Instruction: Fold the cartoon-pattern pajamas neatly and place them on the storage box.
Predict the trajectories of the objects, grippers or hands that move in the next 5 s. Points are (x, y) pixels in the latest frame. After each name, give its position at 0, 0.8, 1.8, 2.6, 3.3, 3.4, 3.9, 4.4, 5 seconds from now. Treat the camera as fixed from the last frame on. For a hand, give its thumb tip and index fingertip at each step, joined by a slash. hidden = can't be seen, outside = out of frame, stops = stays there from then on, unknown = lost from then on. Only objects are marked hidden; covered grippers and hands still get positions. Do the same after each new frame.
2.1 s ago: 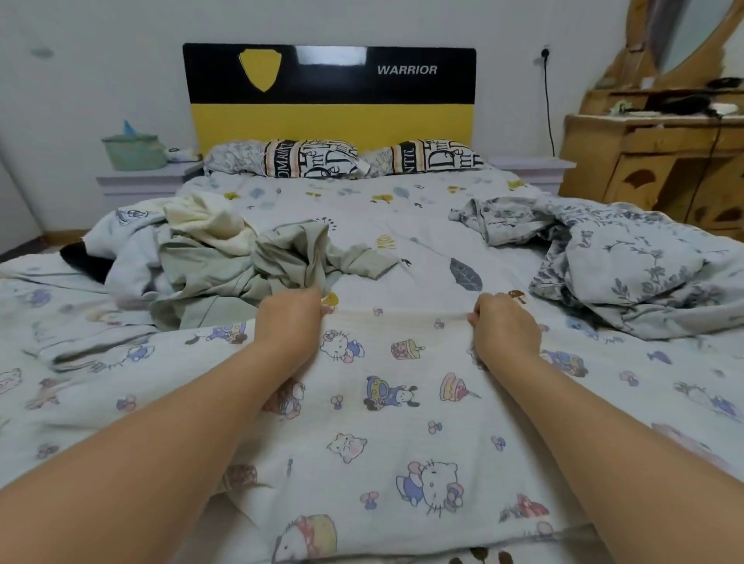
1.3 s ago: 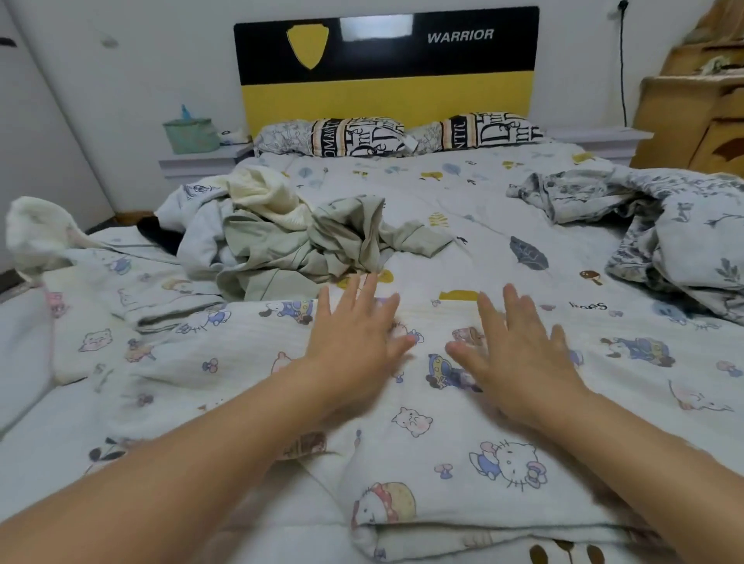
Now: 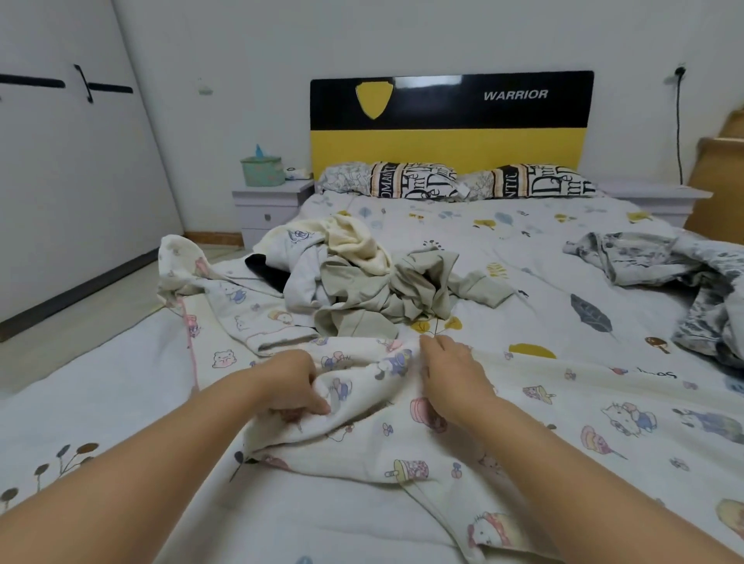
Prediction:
cartoon-pattern pajama pants: (465, 436) (416, 422) (506, 440) (501, 498) (480, 498) (483, 499) (588, 526) (635, 524) (681, 533)
left hand: (329, 409)/(310, 398) (323, 309)/(290, 294) (295, 389)/(258, 370) (192, 424)/(179, 399) (218, 421)/(221, 417) (227, 418)/(236, 396) (383, 327)/(409, 321) (419, 422)/(414, 439) (585, 439)/(565, 380)
right hand: (432, 371)/(423, 338) (414, 340)/(427, 304) (405, 497)/(414, 408) outside/(340, 516) (316, 485)/(338, 424) (312, 495)/(332, 443) (413, 338)/(371, 377) (443, 428)/(482, 426) (739, 490)/(733, 452)

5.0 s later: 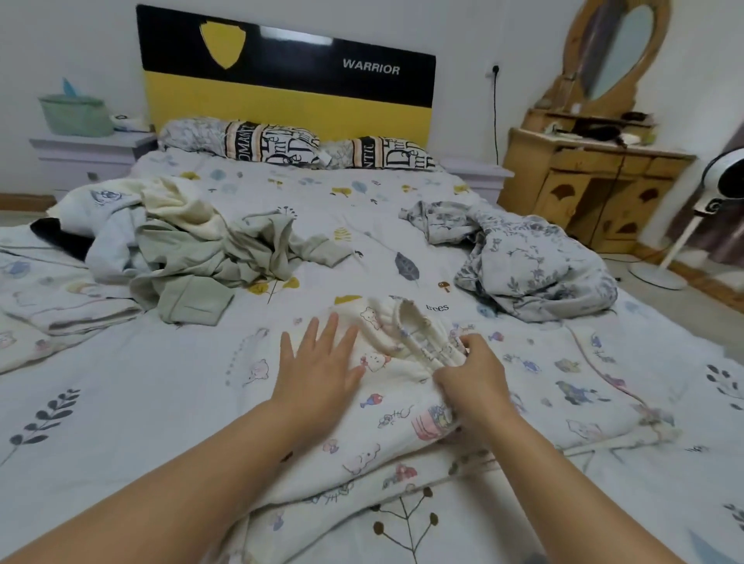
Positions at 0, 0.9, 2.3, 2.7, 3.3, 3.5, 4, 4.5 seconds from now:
cartoon-pattern pajama pants: (413, 407) (451, 404) (372, 403) (331, 409) (376, 407) (351, 395) (281, 409) (235, 427)
left hand: (359, 357)/(352, 316) (302, 330)/(288, 323) (264, 375)/(253, 340) (292, 361)/(285, 326) (408, 395)/(379, 353) (381, 378)/(374, 351) (249, 311)/(280, 325) (190, 358)/(166, 331)
right hand: (445, 372)/(447, 349) (379, 357)/(393, 327) (298, 390)/(325, 353) (346, 367)/(352, 344) (514, 400)/(533, 413) (510, 367)/(524, 379) (291, 345)/(298, 329) (252, 354)/(241, 340)

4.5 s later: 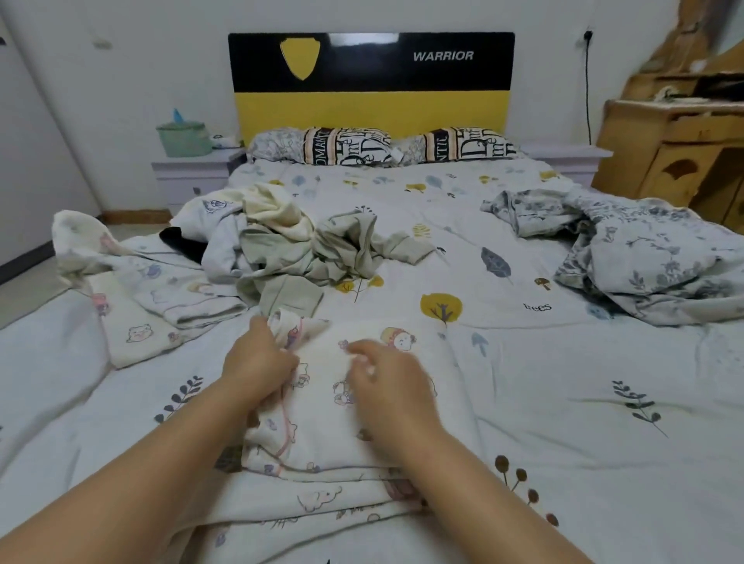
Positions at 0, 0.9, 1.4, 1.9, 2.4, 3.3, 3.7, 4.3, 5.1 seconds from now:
cartoon-pattern pajama pants: (337, 424) (337, 437) (363, 424) (361, 426) (267, 390) (271, 444) (277, 432) (259, 452) outside
left hand: (293, 354)/(270, 327) (336, 410)/(333, 352) (362, 380)/(348, 344) (374, 344)/(377, 367) (258, 340)/(262, 337) (262, 366)/(247, 334) (246, 377)/(230, 391) (221, 416)/(223, 379) outside
right hand: (355, 353)/(342, 338) (336, 417)/(361, 360) (425, 382)/(435, 363) (408, 402)/(414, 392) (196, 406)/(206, 383) (268, 377)/(293, 338) (299, 378)/(326, 388) (280, 411)/(289, 396) outside

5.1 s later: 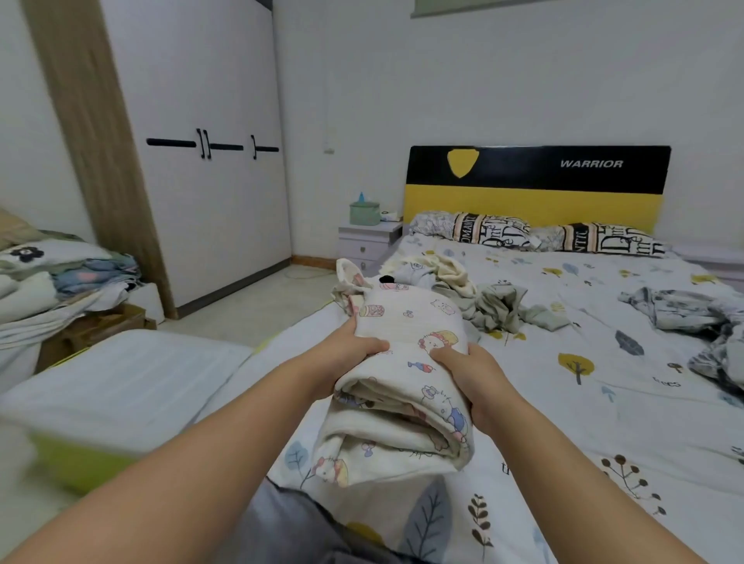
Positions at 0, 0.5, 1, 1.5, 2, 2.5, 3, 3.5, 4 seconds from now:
cartoon-pattern pajama pants: (399, 381) (252, 361) (120, 372) (155, 353) (178, 370) (179, 377) (180, 383) (182, 374) (182, 374)
left hand: (388, 343)/(380, 317) (223, 327)/(227, 303) (96, 335)/(98, 314) (132, 342)/(141, 322) (159, 355)/(174, 336) (170, 354)/(164, 340) (170, 363)/(163, 354) (153, 357)/(163, 356) (166, 341)/(170, 349)
right hand: (432, 349)/(431, 346) (267, 325)/(269, 324) (138, 336)/(146, 335) (169, 333)/(185, 326) (191, 359)/(210, 361) (178, 350)/(184, 332) (178, 361)/(188, 348) (170, 345)/(164, 349) (181, 338)/(174, 347)

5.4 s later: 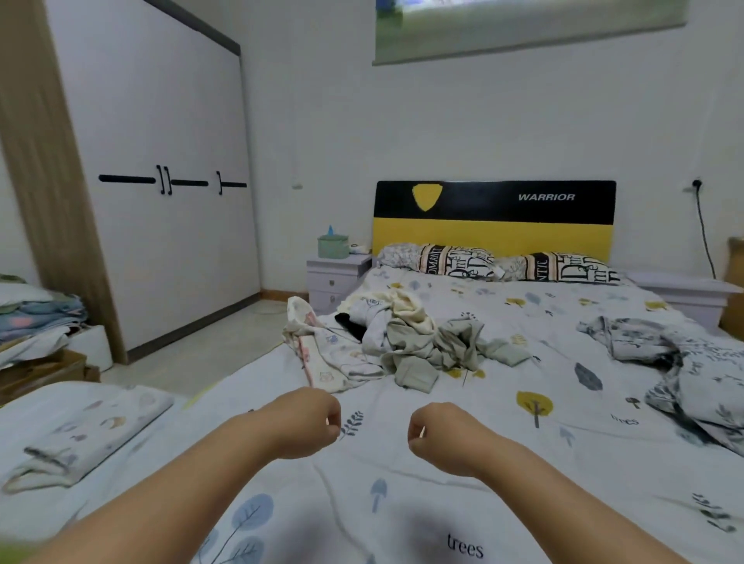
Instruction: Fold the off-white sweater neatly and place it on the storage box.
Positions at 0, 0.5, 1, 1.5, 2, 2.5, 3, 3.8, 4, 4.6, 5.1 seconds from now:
off-white sweater: (405, 308) (405, 308) (405, 308) (397, 313) (397, 325) (406, 380) (427, 453) (474, 470) (487, 482) (503, 380) (538, 425)
left hand: (339, 419)/(339, 426) (360, 377)/(360, 385) (365, 359)/(369, 354) (373, 365)/(380, 352) (392, 375)/(385, 334) (383, 376)/(398, 379) (418, 513)/(434, 539) (492, 458)/(511, 409) (511, 464)/(510, 450) (495, 288)/(494, 283) (542, 406)/(543, 387)
right hand: (414, 434)/(409, 441) (427, 394)/(422, 400) (426, 347)/(425, 326) (406, 330)/(405, 327) (396, 365)/(405, 365) (458, 386)/(450, 385) (503, 514)/(502, 516) (557, 484)/(555, 473) (571, 486)/(569, 475) (596, 332)/(592, 337) (652, 447)/(650, 442)

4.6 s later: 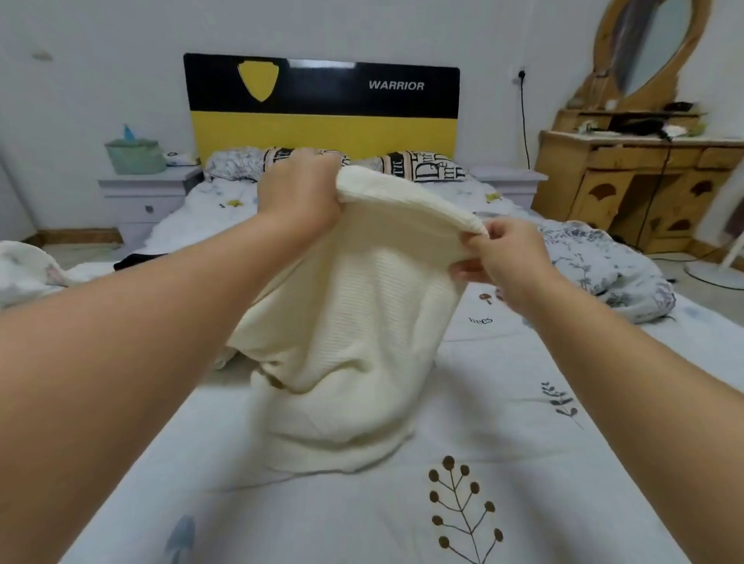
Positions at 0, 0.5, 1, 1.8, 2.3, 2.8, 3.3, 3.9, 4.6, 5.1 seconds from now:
off-white sweater: (355, 320) (405, 376) (424, 463) (418, 432) (443, 399) (411, 394) (416, 406) (415, 446) (416, 461) (418, 462)
left hand: (329, 184)/(328, 176) (405, 351)/(405, 324) (459, 408)/(435, 419) (377, 344)/(353, 345) (392, 317)/(391, 308) (348, 389)/(339, 355) (246, 465)/(274, 424) (243, 544)/(225, 549) (235, 454)/(234, 433) (319, 500)/(312, 460)
right hand: (463, 234)/(460, 241) (525, 366)/(525, 364) (587, 448)/(569, 452) (458, 342)/(465, 337) (543, 345)/(558, 321) (451, 399)/(449, 365) (438, 560)/(419, 446) (592, 547)/outside (602, 480)/(630, 473) (517, 528)/(514, 488)

